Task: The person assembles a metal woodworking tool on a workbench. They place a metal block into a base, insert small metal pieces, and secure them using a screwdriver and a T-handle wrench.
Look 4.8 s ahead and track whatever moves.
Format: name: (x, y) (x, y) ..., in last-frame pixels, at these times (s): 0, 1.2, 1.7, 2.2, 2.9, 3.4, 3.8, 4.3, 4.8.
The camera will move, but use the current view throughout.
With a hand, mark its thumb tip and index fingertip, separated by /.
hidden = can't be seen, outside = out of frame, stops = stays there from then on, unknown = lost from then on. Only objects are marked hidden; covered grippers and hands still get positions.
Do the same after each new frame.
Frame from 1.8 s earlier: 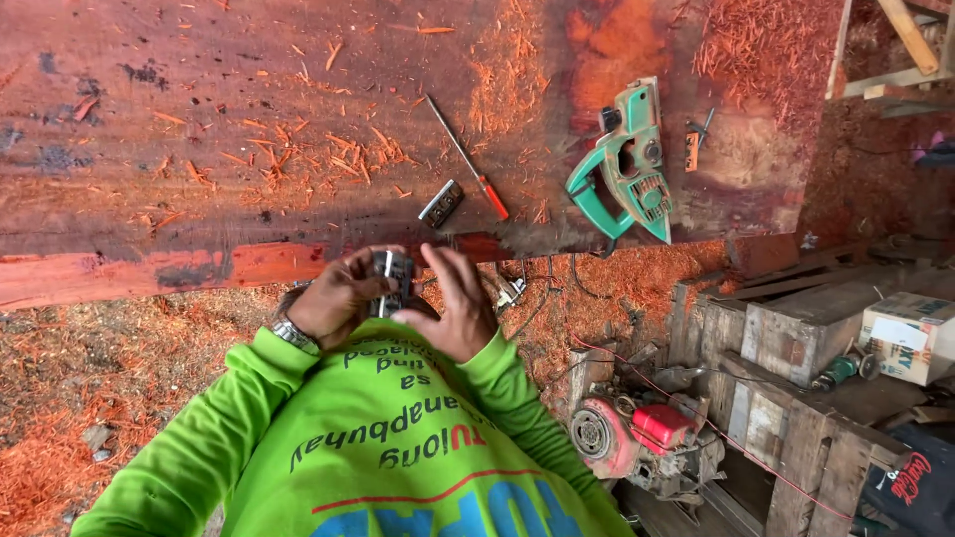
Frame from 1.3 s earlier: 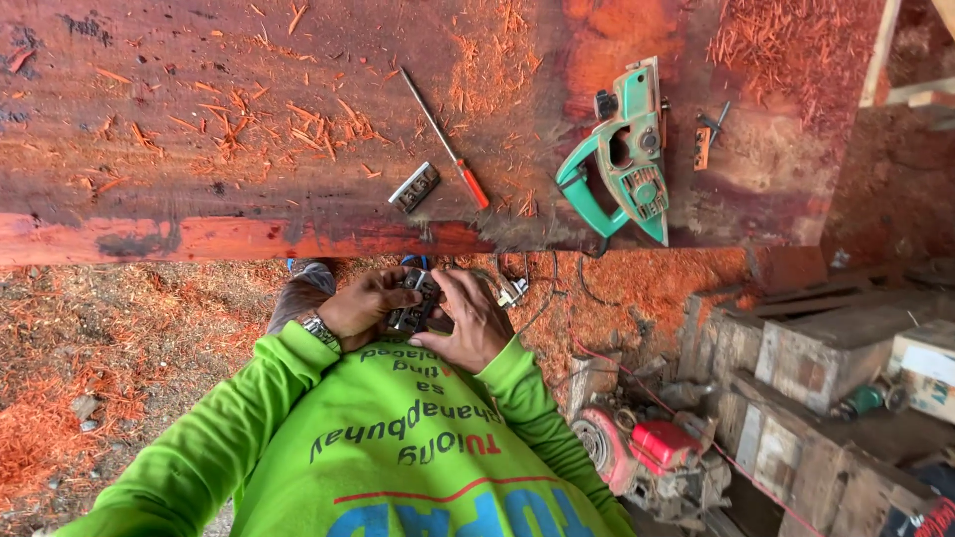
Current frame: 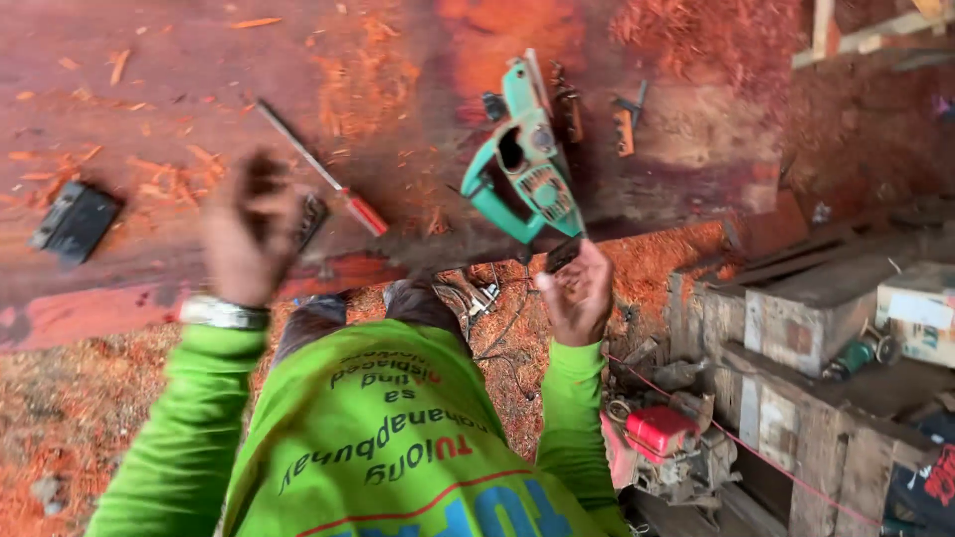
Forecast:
metal planer blade with holder: (563, 255) (482, 293) (363, 336) (365, 314) (368, 297) (326, 316) outside (284, 497) (408, 299)
green electric hand planer: (525, 154) (341, 366) (206, 419) (221, 370) (216, 361) (90, 474) outside outside (278, 361)
left hand: (279, 171)/(274, 151) (320, 402)/(266, 328) (217, 409)/(195, 340) (229, 374)/(214, 314) (226, 375)/(213, 325) (181, 472)/(189, 426) outside outside/(128, 514) (271, 368)/(262, 332)
right hand: (538, 275)/(579, 236) (513, 314)/(471, 289) (377, 358)/(355, 324) (375, 334)/(362, 306) (376, 314)/(372, 285) (341, 329)/(313, 311) outside/(149, 526) outside/(255, 456) (423, 310)/(405, 296)

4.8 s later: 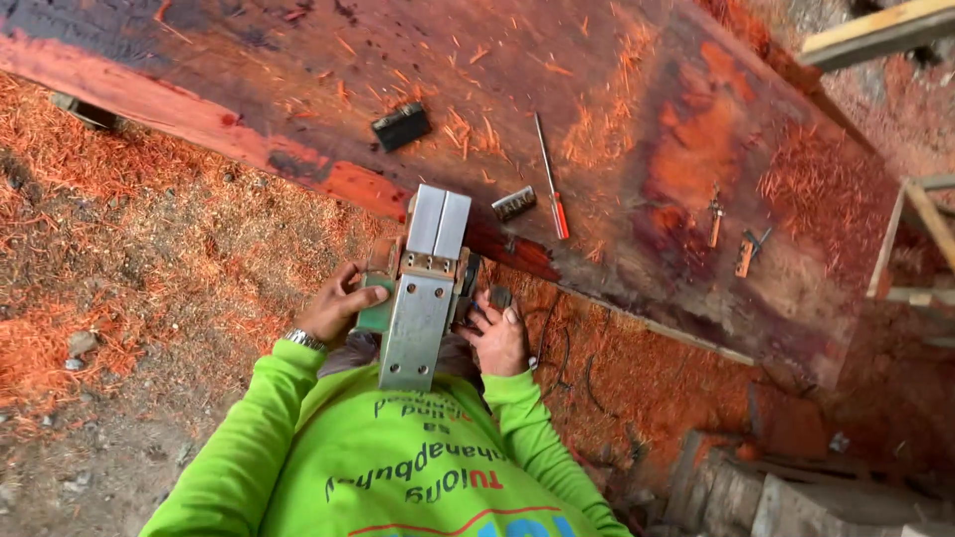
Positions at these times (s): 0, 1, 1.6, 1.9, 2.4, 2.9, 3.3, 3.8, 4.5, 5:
metal planer blade with holder: (500, 298) (478, 294) (445, 292) (415, 288) (396, 278) (393, 268) (395, 268) (398, 266) (402, 260) (401, 259)
green electric hand planer: (425, 279) (425, 264) (414, 268) (404, 250) stops
left hand: (387, 292)/(379, 266) (382, 282)/(379, 254) (313, 341)/(310, 329) (353, 317)/(348, 314) (370, 276)/(368, 279) (354, 285)/(346, 286) (366, 282)/(364, 278) (364, 280)/(368, 269) (360, 274)/(381, 251) (360, 282)/(379, 258)
right hand: (510, 312)/(496, 296) (483, 306)/(479, 295) (425, 307)/(471, 277) (394, 303)/(440, 269) (410, 293)/(425, 273) (415, 287)/(417, 287) (418, 288)/(419, 291) (418, 287)/(422, 288) (423, 284)/(423, 277) (417, 287)/(421, 275)

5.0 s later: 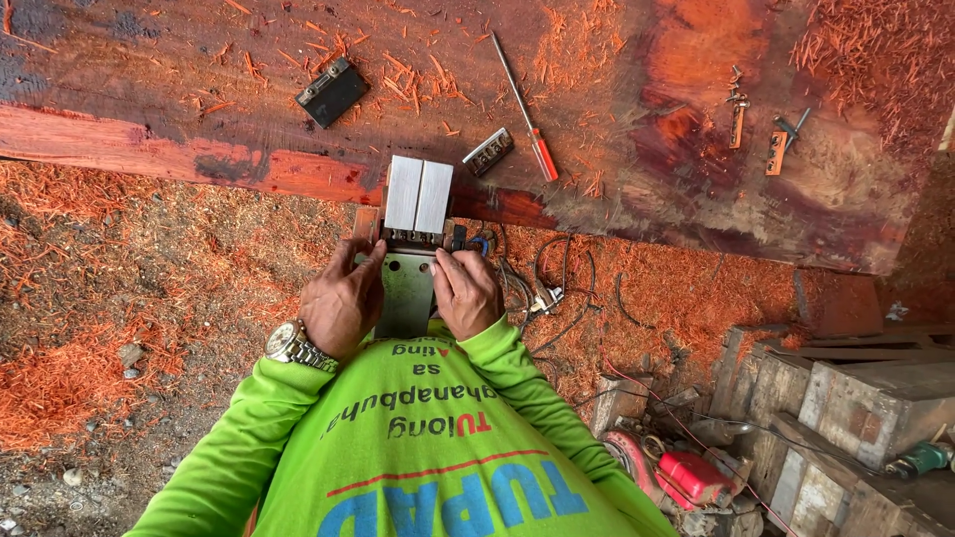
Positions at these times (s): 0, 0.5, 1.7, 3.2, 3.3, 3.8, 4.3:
metal planer blade with holder: (412, 239) (411, 238) (409, 237) (421, 216) (424, 216) (408, 221) (422, 224)
green electric hand planer: (410, 248) (410, 248) (410, 248) (430, 224) (436, 222) (417, 228) (422, 233)
rusty three-hole clamp plate: (737, 127) (737, 127) (737, 127) (737, 127) (737, 127) (715, 108) (738, 106)
left hand: (375, 274)/(389, 243) (374, 277)/(385, 247) (370, 276)/(382, 245) (371, 250)/(373, 245) (377, 240)/(396, 238) (347, 229)/(357, 232) (352, 225)/(352, 226)
right hand: (435, 264)/(437, 251) (436, 264)/(437, 248) (434, 261)/(430, 247) (645, 182)/(653, 168) (682, 165)/(690, 156) (700, 128)/(714, 128) (738, 145)/(734, 136)

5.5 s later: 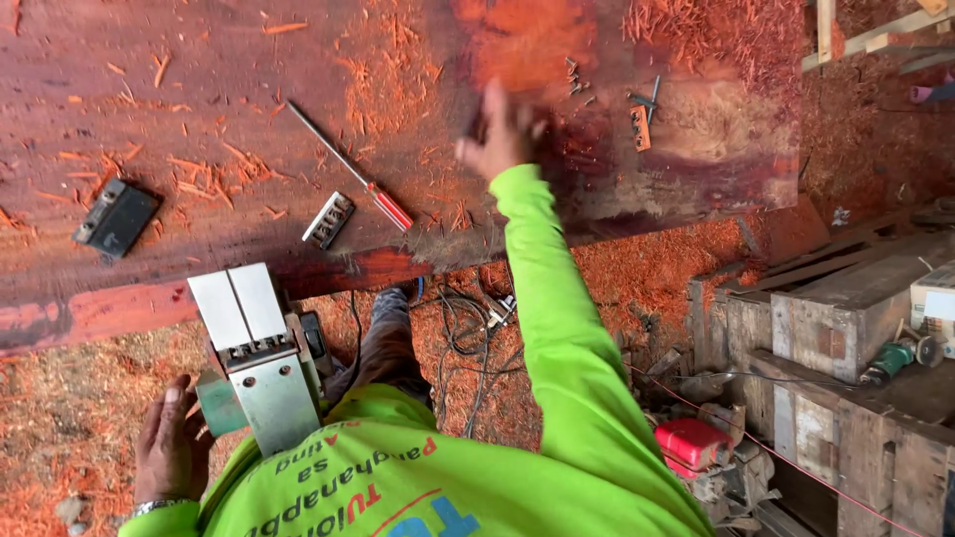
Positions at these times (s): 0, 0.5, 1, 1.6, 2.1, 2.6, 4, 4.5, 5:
rusty three-hole clamp plate: (480, 127) (525, 163) (487, 230) (272, 410) (285, 382) (270, 352) (271, 352) (289, 345) (289, 345)
left hand: (169, 394)/(189, 377) (146, 405)/(163, 388) (127, 401)/(120, 380) (205, 428)/(191, 417) (239, 409)/(238, 406) (233, 378)/(230, 381) (232, 378)/(224, 377) (216, 369)/(207, 357) (217, 365)/(215, 357)
right hand: (465, 139)/(496, 73) (500, 182)/(557, 153) (471, 251)/(513, 209) (304, 413)/(279, 397) (328, 384)/(328, 384) (300, 356)/(302, 354) (295, 367)/(276, 363) (597, 127)/(604, 112) (598, 62)/(600, 71)

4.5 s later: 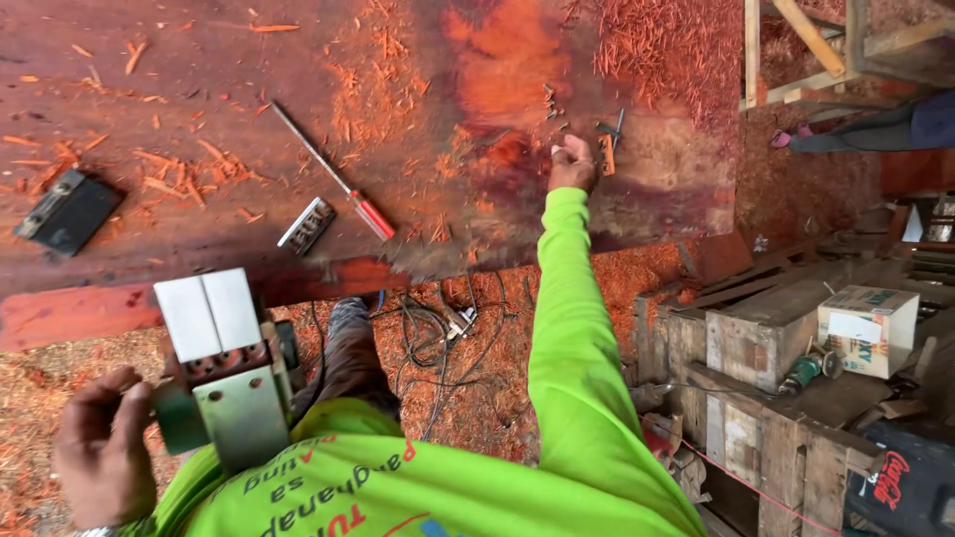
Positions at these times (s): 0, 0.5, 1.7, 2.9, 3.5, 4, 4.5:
green electric hand planer: (227, 373) (227, 373) (220, 386) (454, 309) (455, 319) (469, 316) (467, 320)
rusty three-hole clamp plate: (224, 364) (224, 364) (217, 375) (454, 302) (456, 311) (469, 311) (470, 315)
bunch of small bolts: (552, 104) (554, 101) (530, 153) (521, 178) (537, 209) stops
single small bolt: hidden hidden hidden hidden (530, 197) (507, 297) (502, 307)
left hand: (139, 394)/(128, 381) (139, 389)/(137, 380) (192, 443)/(157, 368) (450, 335)/(410, 296) (447, 346)/(408, 307) (461, 317)/(412, 290) (464, 314)/(423, 301)
right hand: (560, 151)/(567, 136) (562, 87)/(563, 97) (525, 155)/(523, 146) (512, 179)/(512, 165) (532, 200)/(535, 196) (515, 305)/(512, 287) (511, 311)/(509, 304)

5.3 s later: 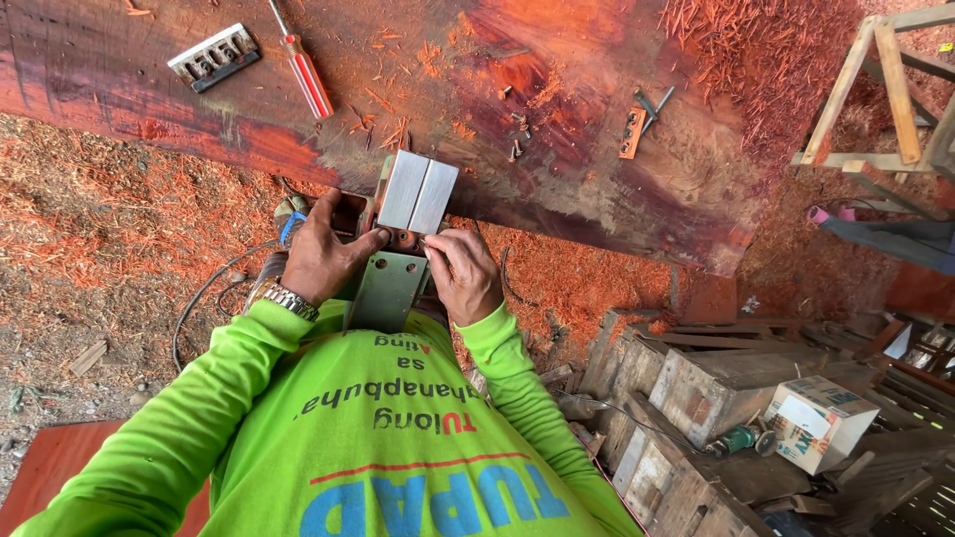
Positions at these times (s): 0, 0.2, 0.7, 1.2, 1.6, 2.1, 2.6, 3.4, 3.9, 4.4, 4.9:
right hand: (431, 248)/(425, 239) (428, 247)/(424, 241) (414, 241)/(433, 251) (414, 244)/(428, 243) (427, 248)/(428, 245) (421, 242)/(437, 250) (412, 244)/(426, 243) (411, 251)/(437, 248) (422, 245)/(426, 247) stops

